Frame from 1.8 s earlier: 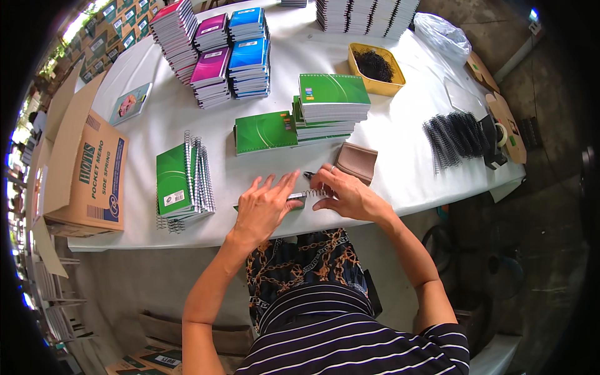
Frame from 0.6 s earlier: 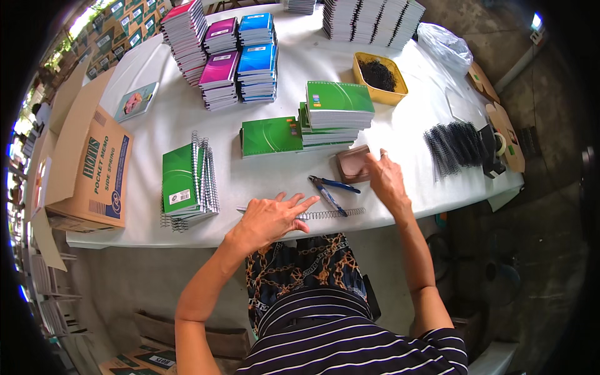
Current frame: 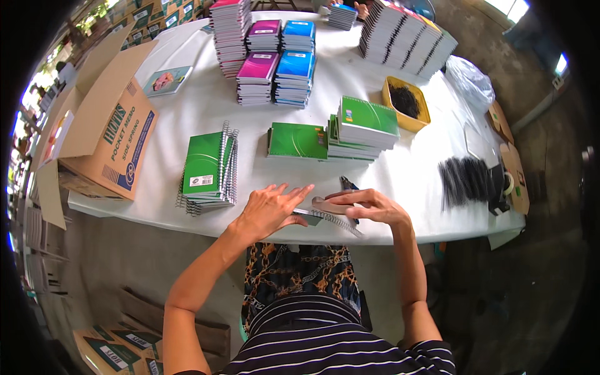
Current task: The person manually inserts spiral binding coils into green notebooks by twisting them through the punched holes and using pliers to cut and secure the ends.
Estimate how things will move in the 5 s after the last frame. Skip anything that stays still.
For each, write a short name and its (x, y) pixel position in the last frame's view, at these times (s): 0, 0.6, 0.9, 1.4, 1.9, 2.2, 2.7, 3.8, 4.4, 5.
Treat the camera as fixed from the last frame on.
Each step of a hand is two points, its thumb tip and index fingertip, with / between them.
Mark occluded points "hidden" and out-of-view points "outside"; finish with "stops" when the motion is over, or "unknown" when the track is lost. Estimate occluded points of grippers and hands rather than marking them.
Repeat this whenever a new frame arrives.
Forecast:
blue-handled cutting pliers: (349, 186) (349, 186) (349, 186) (349, 186) (349, 186) (349, 186) (348, 193) (310, 224) (351, 187) (351, 187)
brown rubber pad: (333, 204) (319, 199) (319, 190) (313, 184) (298, 180) (372, 181) (398, 185) stops
green notebook: (292, 215) (287, 208) (291, 203) (296, 201) (300, 199) (300, 203) (283, 185) (280, 183) (205, 151) (203, 161)
black spiral coil: (330, 220) (326, 216) (320, 208) (313, 198) (305, 195) (305, 202) (293, 187) (290, 188) (201, 150) (184, 164)
left hand: (302, 227)/(311, 186) (297, 219)/(295, 185) (294, 212)/(295, 171) (292, 202)/(270, 151) (292, 199)/(266, 149) (286, 202)/(288, 176) (294, 216)/(286, 183) (284, 208)/(282, 174) (164, 147)/(174, 108) (198, 158)/(183, 134)
right hand: (349, 216)/(334, 207) (339, 206)/(323, 201) (330, 200)/(318, 193) (327, 188)/(311, 184) (310, 184)/(300, 181) (376, 196)/(370, 177) (344, 209)/(347, 188) (318, 222)/(308, 218) (229, 177)/(208, 145) (310, 159)/(304, 138)

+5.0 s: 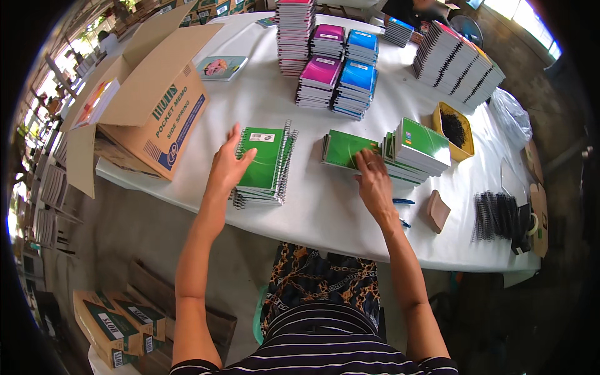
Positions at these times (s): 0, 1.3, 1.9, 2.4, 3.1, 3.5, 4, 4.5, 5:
brown rubber pad: (437, 211) (437, 211) (437, 211) (437, 211) (437, 211) (437, 211) (437, 211) (437, 212) (367, 216)
green notebook: (352, 150) (350, 212) (347, 220) (353, 223) (354, 222) (351, 220) (348, 223) (350, 225) (340, 221)
black spiral coil: hidden hidden hidden hidden (386, 225) (383, 226) (392, 233) (389, 249) (380, 232)
left hand: (250, 152)/(237, 125) (334, 215)/(322, 171) (356, 230)/(372, 204) (363, 234)/(374, 209) (365, 231)/(383, 206) (365, 230)/(385, 203) (367, 235)/(380, 212) (360, 247)/(378, 220) (323, 224)/(331, 206)
right hand: (360, 172)/(358, 151) (354, 218)/(360, 206) (449, 205)/(453, 200) (478, 207)/(481, 205) (390, 231)/(387, 218) (386, 236)/(386, 224) (381, 234)/(388, 228) (430, 234)/(434, 207) (382, 214)/(368, 209)

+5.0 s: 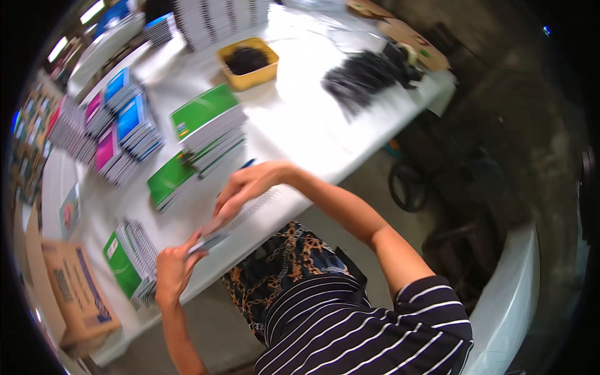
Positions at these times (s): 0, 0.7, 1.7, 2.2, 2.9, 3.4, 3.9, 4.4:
blue-handled cutting pliers: (247, 165) (247, 165) (247, 165) (242, 171) (235, 177) (223, 242) (218, 250) (236, 186)
brown rubber pad: (217, 220) (213, 220) (209, 213) (196, 221) (286, 132) stops
green notebook: (204, 246) (200, 242) (204, 237) (206, 236) (197, 223) (191, 219) (184, 220) (113, 270)
black spiral coil: (246, 216) (238, 222) (218, 223) (204, 234) (208, 220) (199, 217) (190, 218) (120, 256)
left hand: (206, 254)/(197, 235) (202, 250)/(182, 220) (205, 238)/(162, 219) (203, 241)/(169, 219) (209, 247)/(187, 228) (206, 235)/(187, 218) (202, 233)/(179, 217) (162, 280)/(123, 256)
right hand: (224, 207)/(222, 207) (215, 220)/(212, 219) (209, 212)/(211, 207) (199, 220)/(201, 215) (241, 190)/(230, 174) (237, 249)/(220, 230) (224, 240)/(226, 246) (204, 193)/(191, 179)

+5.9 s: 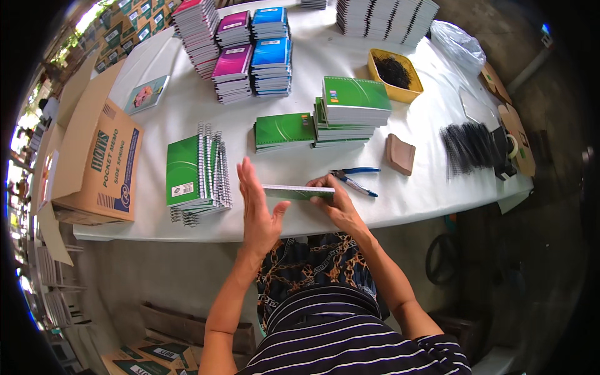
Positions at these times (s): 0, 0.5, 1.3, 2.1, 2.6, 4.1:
brown rubber pad: (399, 154) (399, 154) (399, 154) (399, 154) (399, 154) (329, 199)
green notebook: (298, 192) (302, 197) (294, 200) (297, 199) (294, 200) (291, 207)
black spiral coil: hidden hidden (432, 139) (346, 189) (364, 190) (347, 211)
left hand: (295, 200)/(264, 161) (312, 202)/(320, 181) (317, 201)/(319, 173) (319, 200)/(325, 172) (322, 203)/(332, 175) (298, 213)/(301, 182)
right hand: (310, 198)/(315, 190) (447, 137)/(449, 136) (428, 144)/(432, 142) (340, 196)/(339, 186) (341, 194)/(343, 184) (360, 196)/(343, 189)

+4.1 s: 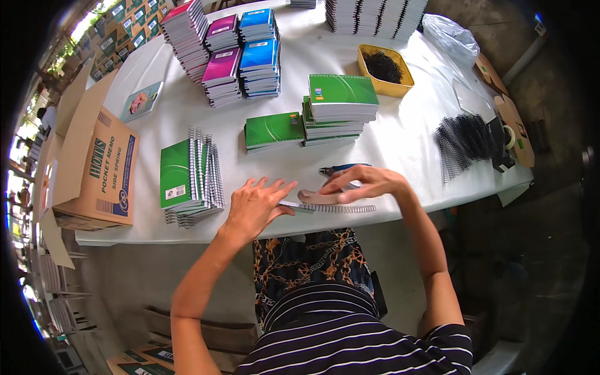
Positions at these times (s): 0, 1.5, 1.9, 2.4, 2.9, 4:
brown rubber pad: (321, 196) (318, 184) (306, 175) (301, 167) (306, 176) (299, 186)
black spiral coil: (339, 208) (332, 198) (323, 185) (328, 195) (332, 204) (318, 197)
left hand: (291, 212)/(294, 181) (292, 205)/(289, 183) (289, 199)/(284, 172) (280, 207)/(290, 176) (274, 209)/(290, 178) (285, 209)/(280, 168)
right hand: (351, 193)/(335, 186) (330, 187)/(320, 181) (323, 178)/(316, 174) (308, 199)/(306, 177) (300, 213)/(303, 204) (317, 182)/(303, 177)

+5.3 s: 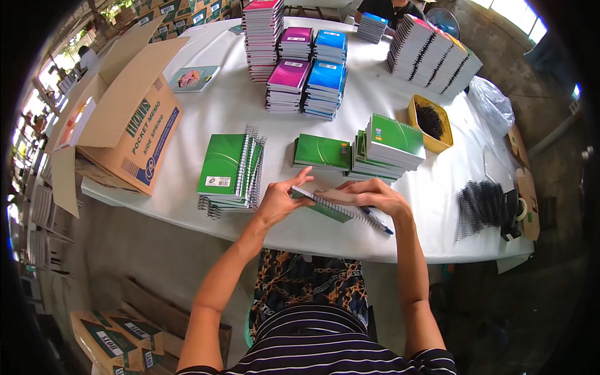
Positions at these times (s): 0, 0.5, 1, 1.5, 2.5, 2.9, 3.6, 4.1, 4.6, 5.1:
blue-handled cutting pliers: (378, 220) (378, 220) (378, 220) (381, 209) (346, 208) (367, 200) stops
brown rubber pad: (337, 196) (324, 190) (416, 196) stops
green notebook: (323, 205) (322, 206) (325, 205) (325, 192) (298, 160) (233, 155) (224, 160) stops
green notebook: (323, 151) (323, 151) (323, 151) (323, 151) (323, 151) (323, 151) (323, 151) (322, 136) (324, 219) (327, 217)
black spiral coil: (343, 211) (332, 204) (330, 202) (329, 186) (310, 167) (221, 155) (204, 161) stops
left hand: (308, 205)/(306, 165) (305, 203)/(305, 167) (308, 202)/(318, 179) (316, 205)/(318, 178) (289, 194)/(300, 155) (185, 151)/(197, 112) (215, 159)/(198, 124) (327, 204)/(312, 165) (308, 228)/(311, 191) (332, 226)/(341, 195)
right hand: (352, 195)/(339, 191) (338, 195)/(330, 190) (413, 214)/(416, 197) (375, 223)/(378, 205) (354, 212)/(350, 202) (256, 183)/(253, 149) (323, 171)/(322, 151) (329, 156)/(335, 159) (328, 226)/(334, 218) (352, 218)/(364, 197)

